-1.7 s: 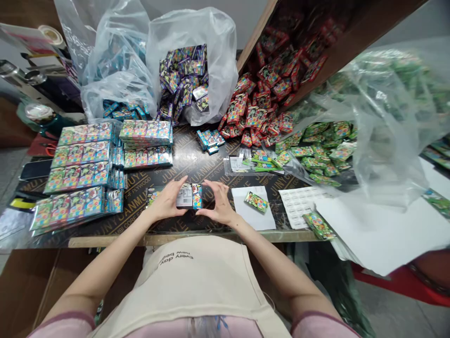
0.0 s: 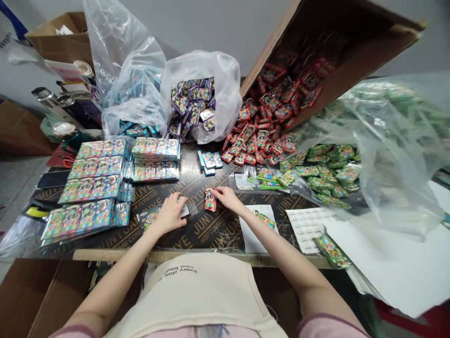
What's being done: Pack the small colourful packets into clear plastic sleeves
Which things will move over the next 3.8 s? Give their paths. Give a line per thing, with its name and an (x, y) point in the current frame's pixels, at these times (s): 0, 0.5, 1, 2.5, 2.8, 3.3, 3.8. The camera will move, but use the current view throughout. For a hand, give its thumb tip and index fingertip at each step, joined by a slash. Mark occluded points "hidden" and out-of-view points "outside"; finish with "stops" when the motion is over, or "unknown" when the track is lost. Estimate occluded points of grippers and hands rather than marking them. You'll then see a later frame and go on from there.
clear plastic sleeve with printed label: (165, 214) (164, 218) (173, 216) (180, 215) (169, 208) (175, 218) (165, 214)
small red packet: (210, 199) (205, 205) (198, 215) (189, 216) (188, 211) (200, 210) (212, 209)
left hand: (182, 219)/(187, 201) (181, 223)/(187, 194) (186, 224)/(191, 193) (191, 230)/(167, 200) (189, 223)/(196, 224) (191, 225)/(201, 213) (182, 219)/(185, 194)
right hand: (212, 188)/(214, 192) (210, 215)/(201, 195) (197, 228)/(193, 199) (248, 160)/(248, 158) (221, 191)/(219, 187) (199, 217)/(195, 217) (200, 178)/(202, 168)

